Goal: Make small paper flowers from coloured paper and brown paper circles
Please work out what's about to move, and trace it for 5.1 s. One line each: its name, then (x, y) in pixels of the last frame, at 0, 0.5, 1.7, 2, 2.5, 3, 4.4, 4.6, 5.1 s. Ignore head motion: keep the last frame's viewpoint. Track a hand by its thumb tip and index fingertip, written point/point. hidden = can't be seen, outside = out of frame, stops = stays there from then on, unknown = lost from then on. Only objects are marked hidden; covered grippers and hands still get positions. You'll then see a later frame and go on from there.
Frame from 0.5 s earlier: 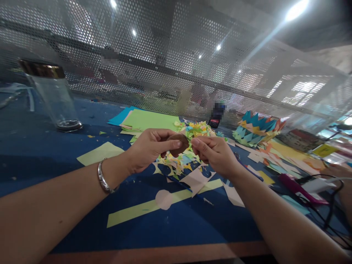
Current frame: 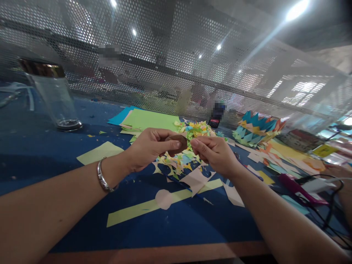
brown paper circle: (177, 144) (176, 144) (161, 171) (155, 169) (154, 167) (153, 164) (158, 163) (158, 163) hidden
pale pink paper circle: hidden hidden (143, 177) (143, 177) (143, 177) (143, 177) (178, 148) (179, 148) (182, 153)
left hand: (184, 145)/(186, 143) (183, 147)/(185, 146) (171, 170)/(155, 177) (162, 165)/(142, 165) (171, 198)/(171, 193) (153, 169)/(149, 165) (183, 145)/(173, 146) (185, 148)/(177, 148) (188, 153)/(186, 157)
right hand: (192, 141)/(199, 157) (191, 143)/(200, 158) (190, 143)/(205, 153) (189, 144)/(203, 154) (192, 141)/(207, 151) (182, 161)/(197, 164) (183, 159)/(183, 150) (183, 159)/(181, 157) (187, 153)/(188, 156)

